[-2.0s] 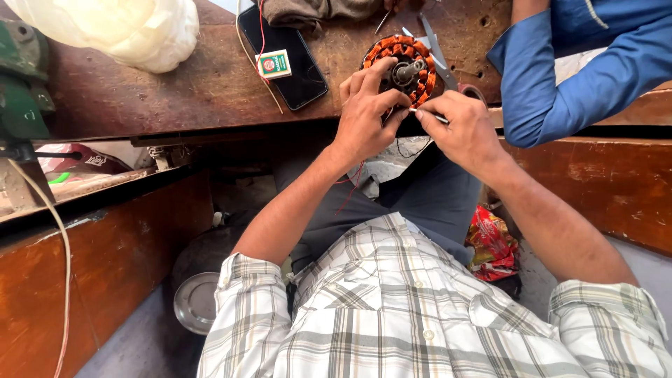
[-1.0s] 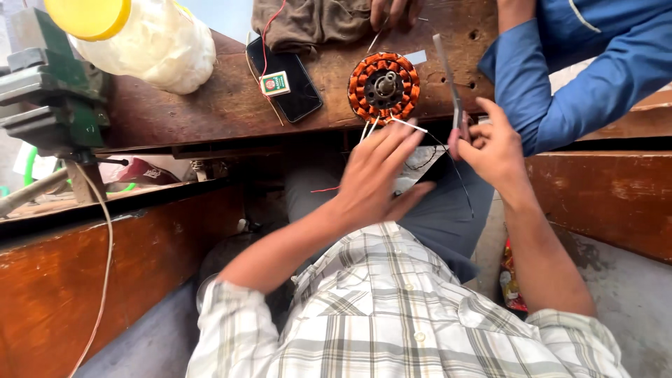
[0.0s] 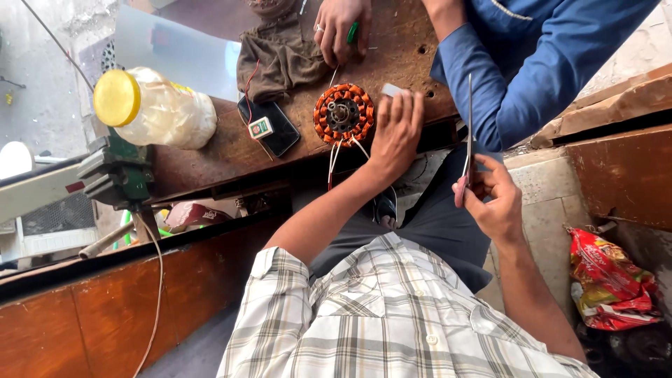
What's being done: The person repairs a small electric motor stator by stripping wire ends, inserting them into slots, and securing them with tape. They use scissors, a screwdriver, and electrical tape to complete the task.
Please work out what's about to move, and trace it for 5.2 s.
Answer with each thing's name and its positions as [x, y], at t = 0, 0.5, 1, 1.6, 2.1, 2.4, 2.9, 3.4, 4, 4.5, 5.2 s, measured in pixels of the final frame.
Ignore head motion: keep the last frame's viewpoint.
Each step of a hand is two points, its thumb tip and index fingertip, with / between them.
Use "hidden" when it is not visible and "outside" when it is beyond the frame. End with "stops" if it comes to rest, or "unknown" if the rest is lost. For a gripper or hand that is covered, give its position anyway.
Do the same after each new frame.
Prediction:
copper-wound motor stator with shaft and lead wires: [344, 114] [344, 114] [344, 114] [344, 114] [344, 114] [344, 114] [344, 114] [344, 114] [351, 115] [356, 117] [362, 118]
scissors with reddish handles: [468, 158] [440, 170] [413, 130] [407, 130] [415, 157] [412, 155] [407, 152] [417, 99] [414, 90] stops
white insulation paper strip: [393, 91] [407, 90] [407, 85] [392, 90] [384, 99] [389, 104] [397, 117] [365, 126] [338, 122] [340, 146] [358, 141]
left hand: [415, 135]/[414, 96] [394, 98]/[400, 84] [398, 90]/[395, 74] [393, 89]/[393, 75] [384, 101]/[386, 82] [386, 107]/[388, 91] [389, 118]/[394, 103] [355, 124]/[355, 103] [329, 125]/[331, 121] [328, 151]/[331, 146] [352, 143]/[352, 133]
right hand: [458, 185]/[473, 158] [435, 209]/[439, 164] [405, 166]/[407, 118] [398, 166]/[402, 119] [400, 196]/[408, 144] [391, 196]/[406, 140] [387, 196]/[403, 136] [416, 136]/[434, 90] [393, 109]/[387, 103] [497, 57]/[416, 63] [383, 155]/[372, 146]

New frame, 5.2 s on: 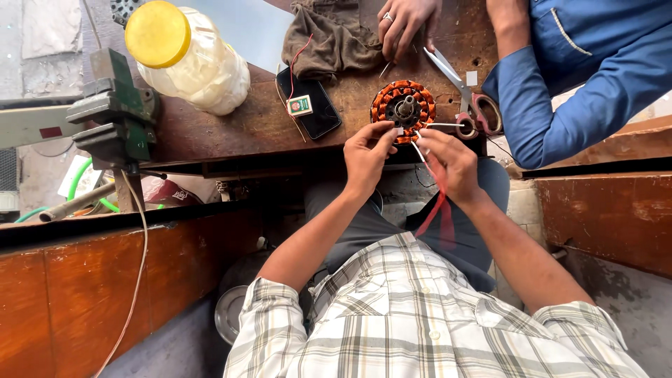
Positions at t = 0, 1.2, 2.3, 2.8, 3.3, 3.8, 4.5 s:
white insulation paper strip: [399, 131] hidden [408, 130] stops
left hand: [394, 132]/[392, 122] [405, 129]/[402, 121] [399, 135]/[402, 125] stops
right hand: [426, 149]/[421, 137] [413, 130]/[416, 121] [429, 139]/[429, 133] [415, 123]/[420, 117] [424, 129]/[421, 121] stops

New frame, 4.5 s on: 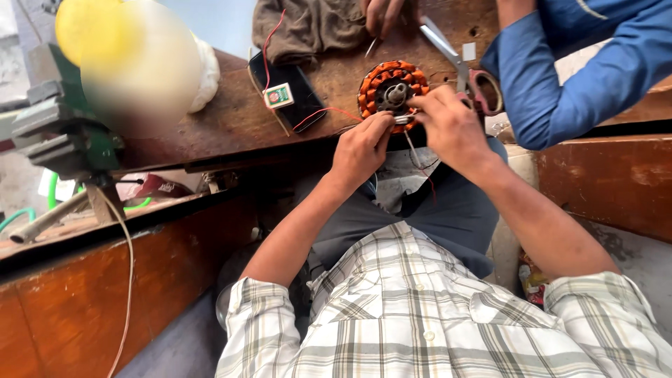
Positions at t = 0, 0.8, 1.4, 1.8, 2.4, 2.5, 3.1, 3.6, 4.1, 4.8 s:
right hand: [417, 116]/[412, 104] [420, 117]/[414, 109] [415, 117]/[415, 111] [418, 116]/[414, 103] [414, 115]/[415, 107] [414, 115]/[415, 107] [417, 136]/[409, 115] [408, 138]/[414, 124] [408, 131]/[414, 119] [410, 122]/[417, 97]

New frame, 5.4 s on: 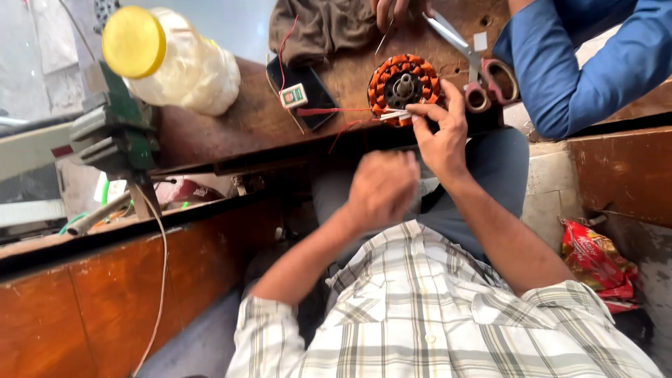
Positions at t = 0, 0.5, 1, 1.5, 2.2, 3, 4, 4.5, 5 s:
left hand: [411, 182]/[414, 175] [404, 127]/[406, 110] [399, 123]/[405, 112] [400, 128]/[403, 117] [402, 128]/[407, 116] [401, 122]/[405, 116] [400, 115]/[400, 109] stops
right hand: [418, 124]/[413, 113] [418, 117]/[420, 105] [417, 122]/[423, 104] [417, 123]/[424, 103] [416, 119]/[419, 100] [416, 120]/[429, 100] [408, 147]/[423, 137] [418, 156]/[435, 161] [405, 104]/[410, 101]

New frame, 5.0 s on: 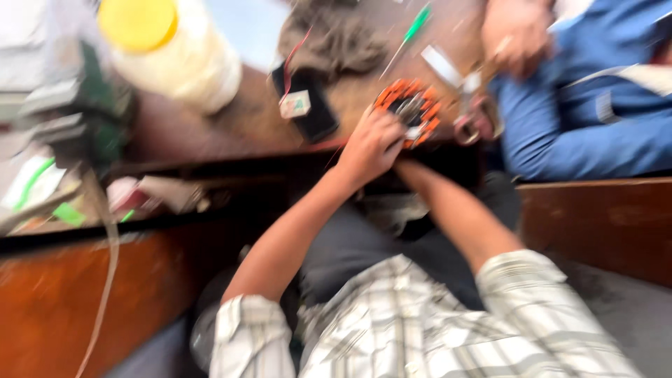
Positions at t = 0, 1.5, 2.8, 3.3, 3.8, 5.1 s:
copper-wound motor stator with shaft and lead wires: [407, 112] [401, 108] [424, 104] stops
white binding thread: hidden [511, 214] [422, 130] [435, 149] [434, 143] [429, 136]
left hand: [403, 143]/[401, 136] [397, 136]/[397, 131] [410, 136]/[425, 108] [419, 135]/[421, 127] [418, 133]/[421, 127] [414, 116]/[402, 118]
right hand: [396, 131]/[402, 128] [593, 265]/[559, 256] [412, 134]/[416, 145] [437, 153]/[443, 149] [433, 149]/[440, 145] [429, 132]/[429, 123]

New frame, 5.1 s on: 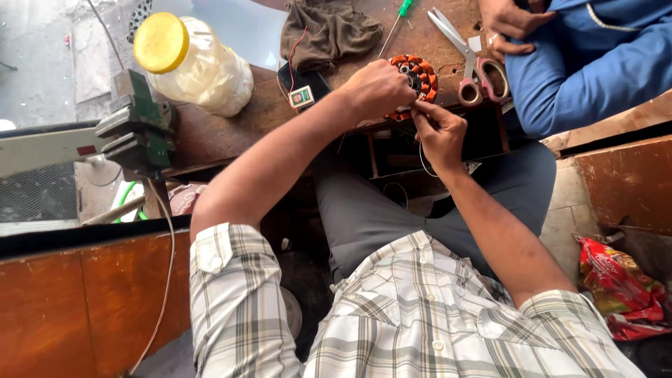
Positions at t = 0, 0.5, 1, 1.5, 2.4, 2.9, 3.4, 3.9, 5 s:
copper-wound motor stator with shaft and lead wires: [412, 85] [408, 79] [399, 85] [396, 87] [404, 84] [402, 89] [385, 89] [398, 94] [392, 89]
white binding thread: [418, 113] [419, 121] [404, 109] [414, 106] [415, 105] [418, 110] [404, 105] [399, 121] [392, 122]
left hand: [402, 97]/[392, 101] [420, 97]/[419, 83] [392, 101]/[391, 89] [392, 109]/[387, 104] [403, 129]/[403, 121] [403, 128]/[401, 120] [393, 97]/[394, 101] [386, 124]/[389, 117] [381, 134]/[384, 131]
right hand: [415, 109]/[413, 101] [418, 129]/[432, 93] [413, 109]/[410, 100] [422, 97]/[426, 83] [416, 104]/[421, 91] [425, 95]/[428, 94] [420, 74]/[416, 99] [406, 143]/[409, 141] [397, 141]/[410, 136]

